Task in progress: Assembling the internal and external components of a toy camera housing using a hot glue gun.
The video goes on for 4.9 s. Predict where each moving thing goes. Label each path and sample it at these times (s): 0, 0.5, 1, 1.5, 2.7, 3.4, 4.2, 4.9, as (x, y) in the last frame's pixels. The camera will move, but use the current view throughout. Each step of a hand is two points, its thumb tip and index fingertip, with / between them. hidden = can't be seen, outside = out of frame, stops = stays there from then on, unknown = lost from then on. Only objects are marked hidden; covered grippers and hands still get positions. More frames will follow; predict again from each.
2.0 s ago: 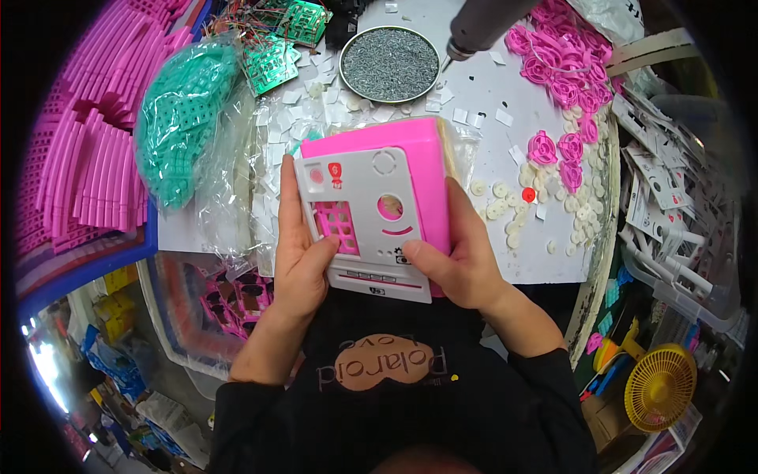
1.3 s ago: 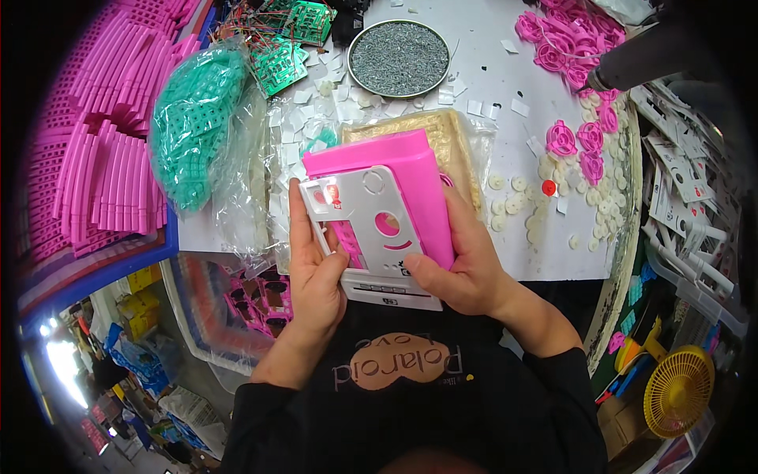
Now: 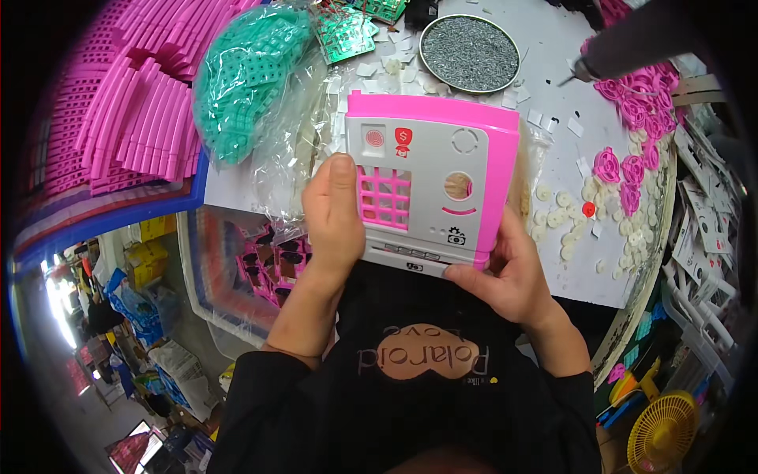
pink toy housing: (429, 178) (477, 157) (501, 136) (473, 188) (464, 173) (470, 171) (473, 174) (468, 181)
white printed faceplate: (417, 193) (469, 175) (490, 162) hidden hidden hidden hidden hidden
left hand: (339, 154)/(369, 178) (405, 169)/(409, 176) (423, 185)/(406, 152) (404, 180)/(426, 162) (495, 260)/(499, 246) (459, 212)/(466, 188) (456, 213)/(463, 182) (472, 69)/(464, 68)
right hand: (452, 272)/(461, 194) (472, 195)/(510, 136) (530, 188)/(533, 148) (524, 200)/(505, 168) (545, 214)/(551, 202) (498, 195)/(508, 194) (495, 180)/(500, 175) unknown

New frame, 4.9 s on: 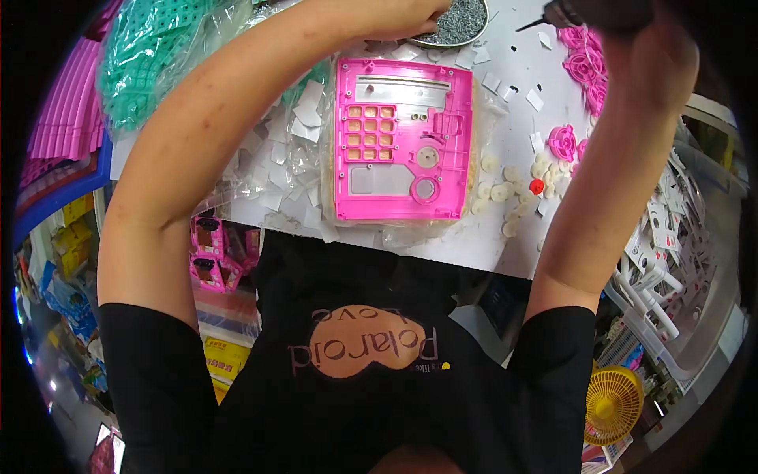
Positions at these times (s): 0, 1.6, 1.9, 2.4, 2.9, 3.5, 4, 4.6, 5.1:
dark electric screwdriver: hidden (643, 230) (621, 205) (604, 209) (607, 209) (581, 203) (580, 199) (630, 186) (646, 142)
left hand: (428, 20)/(418, 18) (405, 199)/(428, 167) (400, 189)/(428, 164) (401, 186)/(427, 165) (390, 178)/(418, 161) (395, 172)/(412, 164) (397, 172)/(414, 165) (396, 175)/(419, 164) (381, 167)/(414, 163)

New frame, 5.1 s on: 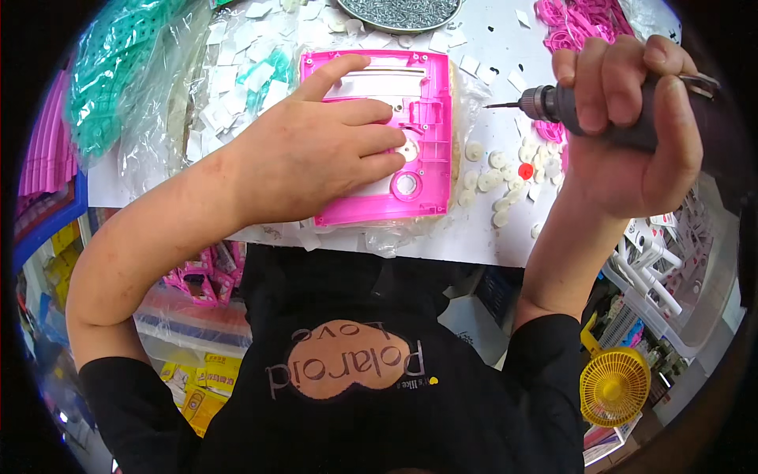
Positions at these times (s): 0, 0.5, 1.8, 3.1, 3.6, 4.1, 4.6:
dark electric screwdriver: (646, 116) (600, 188) (685, 84) (644, 24) stops
teal rubber keypad: hidden hidden (259, 80) (227, 92) (359, 164) (346, 131) (342, 129)
left hand: (355, 165)/(391, 157) (358, 170)/(391, 157) (144, 116)/(142, 107) (207, 114)/(200, 82) (232, 169)/(203, 95) (284, 167)/(293, 121) (309, 138)/(310, 93)
right hand: (680, 118)/(654, 52) (530, 174)/(528, 117) (671, 73)/(686, 61) (215, 58)/(220, 51) (360, 137)/(345, 118) (350, 112)/(344, 92) (367, 124)/(364, 100)

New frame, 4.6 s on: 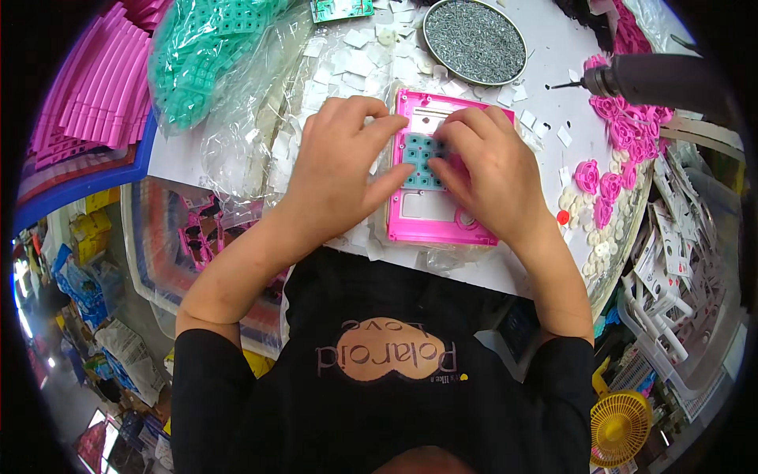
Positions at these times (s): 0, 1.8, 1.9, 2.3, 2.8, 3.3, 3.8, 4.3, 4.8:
brown circuit board with wires: hidden outside outside outside outside outside (326, 189) (341, 337) (362, 325)
left hand: (395, 164)/(404, 126) outside outside outside outside (314, 21)/outside (317, 211)/(366, 164) (261, 333)/(289, 262) (340, 323)/(367, 285)
right hand: (443, 161)/(446, 140) (436, 225)/(434, 161) (434, 205)/(431, 141) outside outside outside (443, 151)/(442, 93) (410, 383)/(415, 339) (462, 349)/(468, 337)

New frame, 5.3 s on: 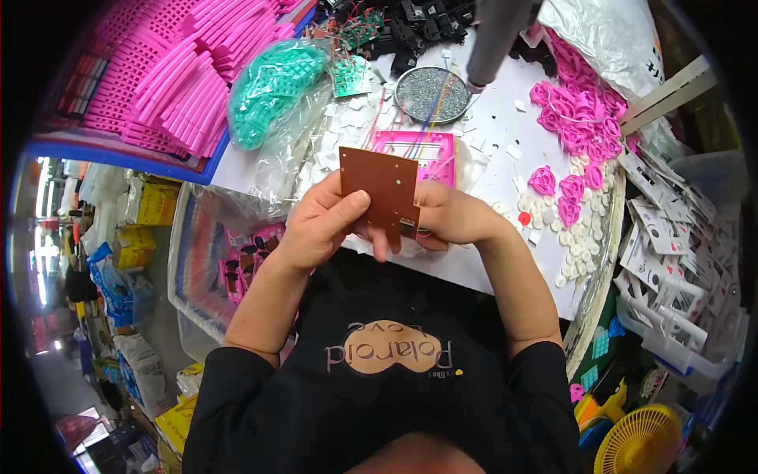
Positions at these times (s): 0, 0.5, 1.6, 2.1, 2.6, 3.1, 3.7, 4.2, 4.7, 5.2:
dark electric screwdriver: (497, 33) (497, 33) (497, 33) (497, 33) (497, 33) (497, 33) (497, 33) (497, 33) (485, 87) (417, 116)
brown circuit board with wires: (379, 190) (385, 172) (404, 179) (403, 178) (399, 178) (399, 177) (396, 180) (389, 169) stops
left hand: (356, 190)/(383, 180) (371, 175)/(386, 169) (377, 242)/(406, 236) (385, 264)/(386, 279) (350, 205)/(351, 189) (374, 227)/(393, 191) (419, 100)/(415, 99) (439, 87)/(427, 87) (412, 137)/(406, 134) (368, 181)/(375, 195)
right hand: (391, 211)/(375, 220) (429, 197)/(420, 209) (405, 178)/(398, 157) (408, 178)/(403, 158) (406, 175)/(411, 125) (408, 216)/(405, 183) (397, 222)/(407, 187) (556, 77)/(555, 64) (501, 76)/(469, 60) (419, 133)/(431, 108)

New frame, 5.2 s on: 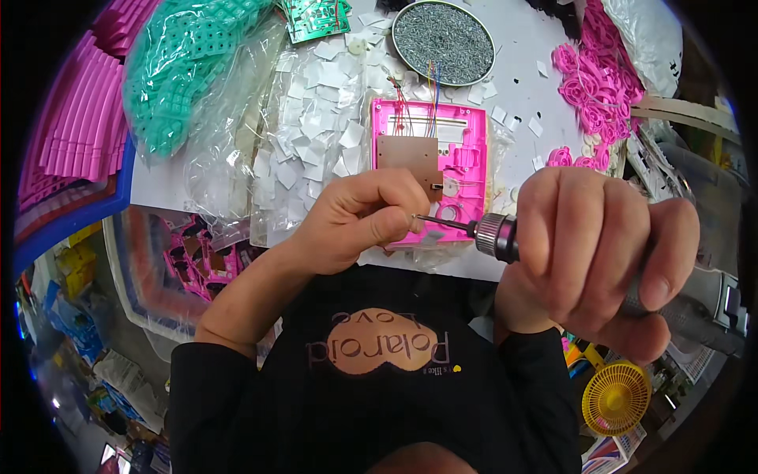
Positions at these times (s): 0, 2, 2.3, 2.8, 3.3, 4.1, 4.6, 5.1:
dark electric screwdriver: (622, 278) (581, 201) (587, 240) (565, 235) (542, 275) (572, 273) (552, 256) (522, 159)
left hand: (404, 217)/(408, 228) (396, 208)/(396, 198) (404, 199)/(415, 193) (425, 40)/(422, 37) (440, 30)/(430, 36) (392, 211)/(395, 205) (385, 201)/(381, 195) (381, 254)/(390, 242)
right hand: (642, 384)/(652, 303) (500, 193)/(497, 136) (543, 284)/(530, 206) (467, 244)/(476, 195) (419, 254)/(438, 220) (503, 336)/(499, 246) (484, 301)/(477, 219) (389, 143)/(405, 127)

